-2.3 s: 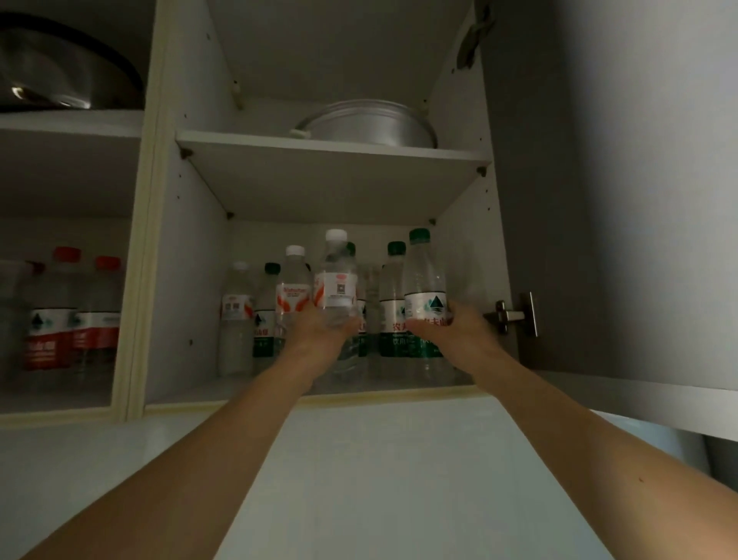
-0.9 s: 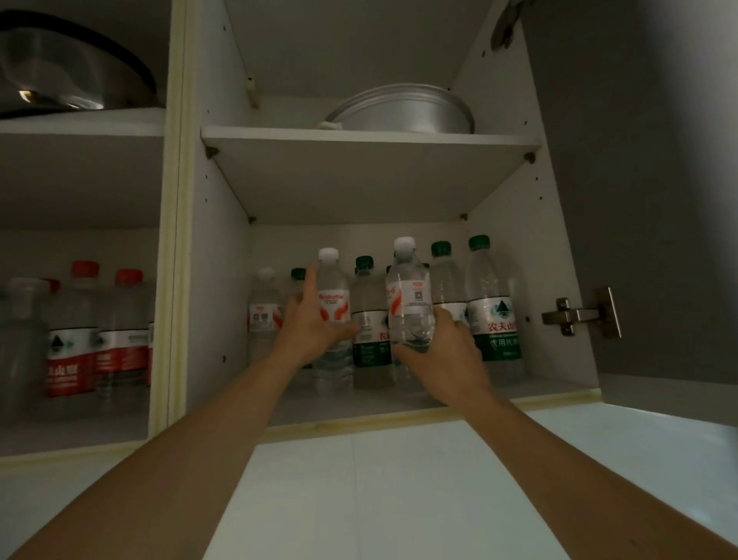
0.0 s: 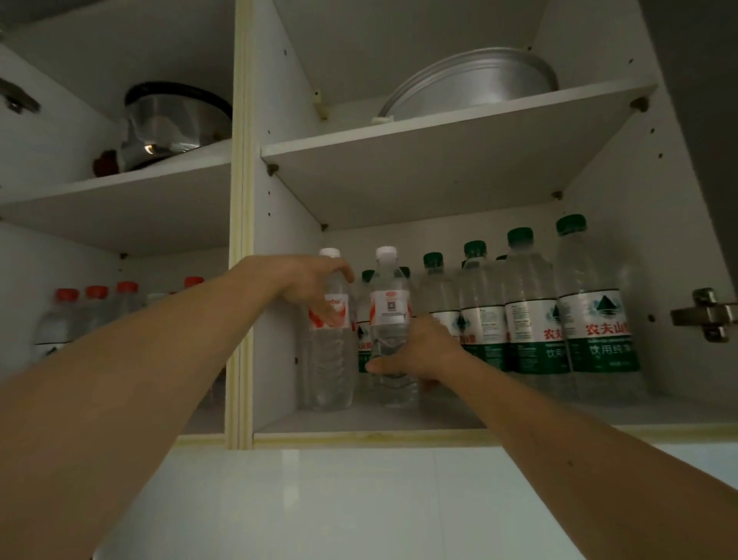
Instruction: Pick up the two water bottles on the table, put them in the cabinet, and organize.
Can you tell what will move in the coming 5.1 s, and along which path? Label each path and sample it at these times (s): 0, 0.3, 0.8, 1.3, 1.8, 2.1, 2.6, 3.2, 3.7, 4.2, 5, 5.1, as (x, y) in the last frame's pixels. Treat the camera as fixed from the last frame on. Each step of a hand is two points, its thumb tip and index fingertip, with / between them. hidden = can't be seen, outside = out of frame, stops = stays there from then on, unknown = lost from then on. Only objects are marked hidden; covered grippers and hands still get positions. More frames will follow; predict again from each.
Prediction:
white-capped water bottle with red and white QR label: (391, 327) (382, 327) (362, 330) stops
white-capped water bottle with red and white label: (330, 330) (327, 331) (319, 333) (311, 334) (300, 337) (318, 322) stops
green-capped water bottle: (439, 318) (439, 318) (439, 318) (439, 318) (439, 318) (439, 318) (439, 318) (432, 323) (402, 326) stops
green-capped water bottle: (483, 320) (483, 320) (483, 320) (483, 320) (483, 320) (483, 320) (483, 320) (479, 320) (447, 323) stops
left hand: (337, 322)/(352, 277) (329, 324)/(345, 268) (324, 318)/(330, 276) (328, 324)/(329, 267) (326, 303)/(325, 264) (402, 272)/(398, 243) (435, 255)/(420, 235) (426, 252)/(424, 244) (404, 252)/(401, 251) (429, 269)/(411, 232) (482, 370)/(470, 283) (500, 371)/(488, 280)
right hand: (367, 367)/(388, 334) (357, 368)/(378, 345) (331, 367)/(380, 329) (332, 368)/(378, 330) (370, 363)/(381, 350) (470, 269)/(474, 256) (463, 235)/(465, 218) (449, 243)/(453, 238) (421, 246)/(432, 242) (425, 251)/(437, 225) (566, 333)/(604, 262) (577, 339)/(613, 263)

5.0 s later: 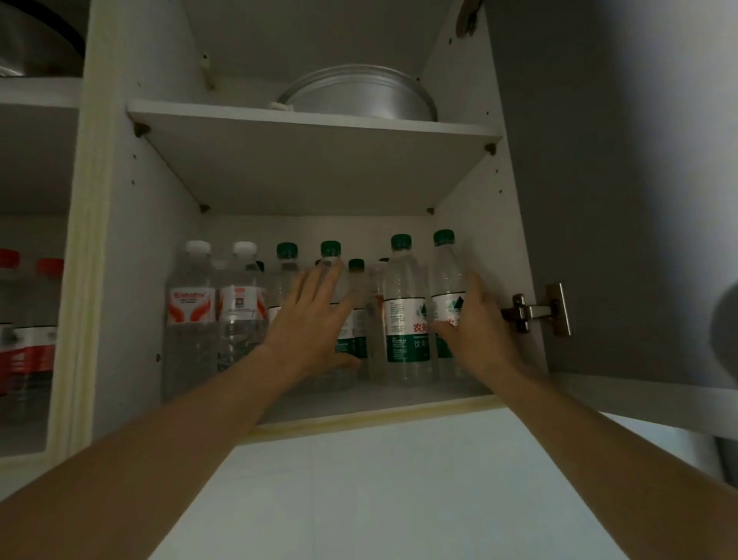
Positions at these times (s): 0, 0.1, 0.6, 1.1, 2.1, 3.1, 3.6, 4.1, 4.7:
green-capped water bottle: (452, 306) (455, 306) (459, 305) (460, 307) (476, 307) (472, 311) (465, 312) stops
green-capped water bottle: (405, 312) (405, 312) (419, 307) (425, 309) (423, 312) (423, 312) (423, 312) (423, 312) (413, 312)
clear bottle without cap or label: (375, 323) (375, 323) (375, 323) (375, 323) (391, 322) (379, 326) stops
left hand: (361, 361)/(356, 280) (377, 361)/(372, 278) (445, 349)/(404, 258) (450, 344)/(412, 262) (384, 269)/(388, 268) (370, 347)/(395, 265) (366, 381)/(388, 295) (416, 272)/(394, 229) (417, 244)/(405, 252)
right hand: (430, 327)/(460, 269) (437, 332)/(466, 271) (474, 355)/(477, 325) (478, 348)/(475, 317) (447, 339)/(463, 322) (443, 353)/(459, 321) (436, 359)/(449, 322) (451, 355)/(450, 320) (458, 360)/(462, 324)

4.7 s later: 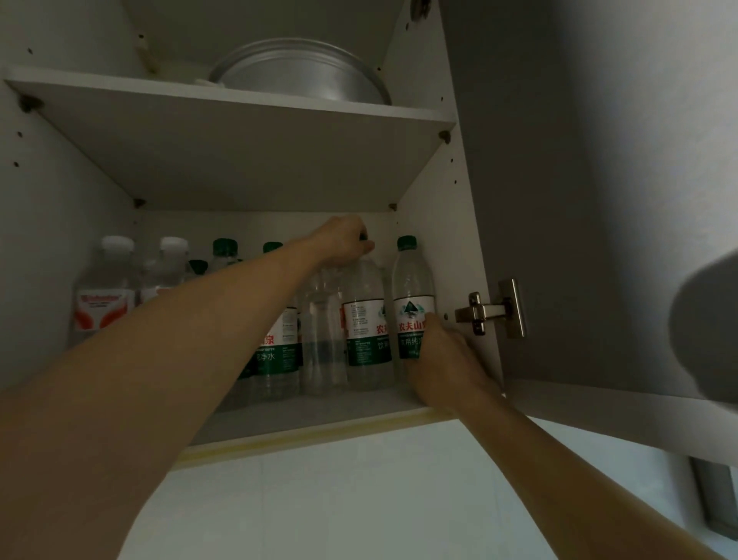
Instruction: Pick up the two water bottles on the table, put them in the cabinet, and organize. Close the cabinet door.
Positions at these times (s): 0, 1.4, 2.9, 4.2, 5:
grey cabinet door: (600, 196) (600, 196) hidden hidden (77, 4)
left hand: (372, 241)/(361, 249) (409, 241)/(403, 238) unknown

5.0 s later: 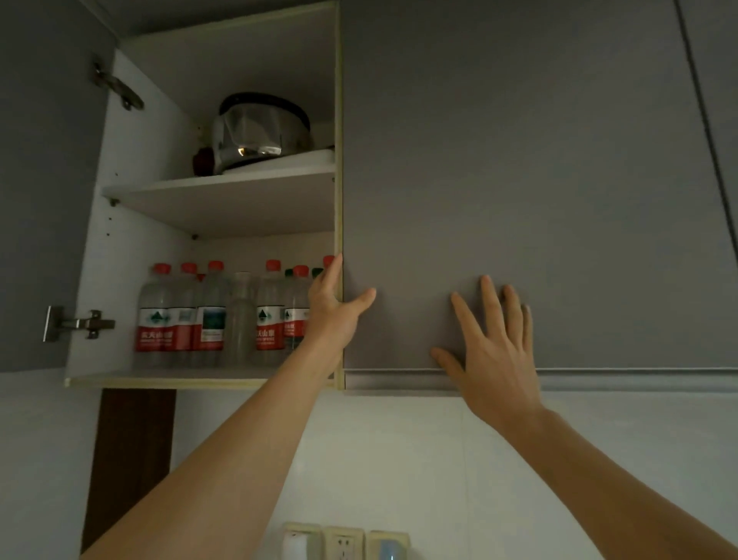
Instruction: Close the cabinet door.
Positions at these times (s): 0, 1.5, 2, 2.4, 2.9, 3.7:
grey cabinet door: (44, 191) outside (35, 144) (171, 183) (222, 205) (228, 218)
left hand: (375, 289)/(340, 252) outside outside outside/(5, 211) (241, 309)/(218, 266) (275, 334)/(260, 300)
right hand: (437, 349)/(458, 299) outside unknown

